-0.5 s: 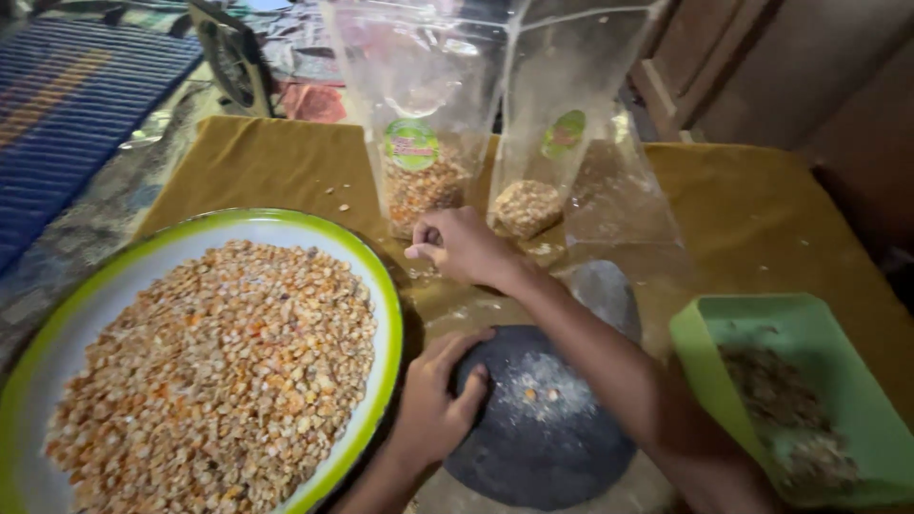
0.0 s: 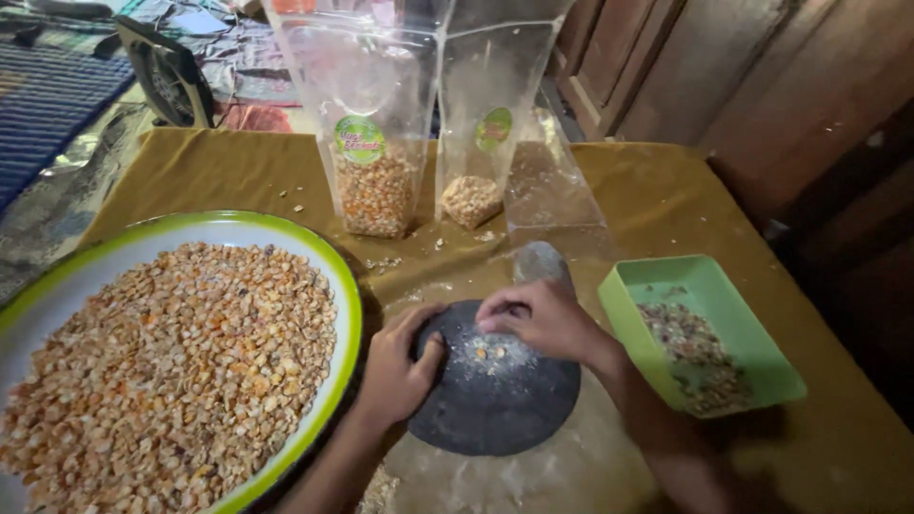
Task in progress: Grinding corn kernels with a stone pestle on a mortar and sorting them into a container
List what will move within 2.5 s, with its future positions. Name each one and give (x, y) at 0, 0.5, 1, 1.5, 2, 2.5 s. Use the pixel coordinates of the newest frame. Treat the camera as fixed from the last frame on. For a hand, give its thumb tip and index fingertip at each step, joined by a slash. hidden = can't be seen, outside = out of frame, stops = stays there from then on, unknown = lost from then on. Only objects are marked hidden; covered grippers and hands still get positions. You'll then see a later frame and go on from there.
orange corn kernel: (478, 327) (494, 338) stops
left hand: (439, 336)/(447, 310) (459, 343)/(465, 327) (486, 356)/(485, 345) stops
right hand: (482, 326)/(479, 322) (496, 334)/(486, 331) (498, 335)/(488, 331) (498, 341)/(497, 335) (503, 365)/(503, 350) (501, 356)/(494, 350)

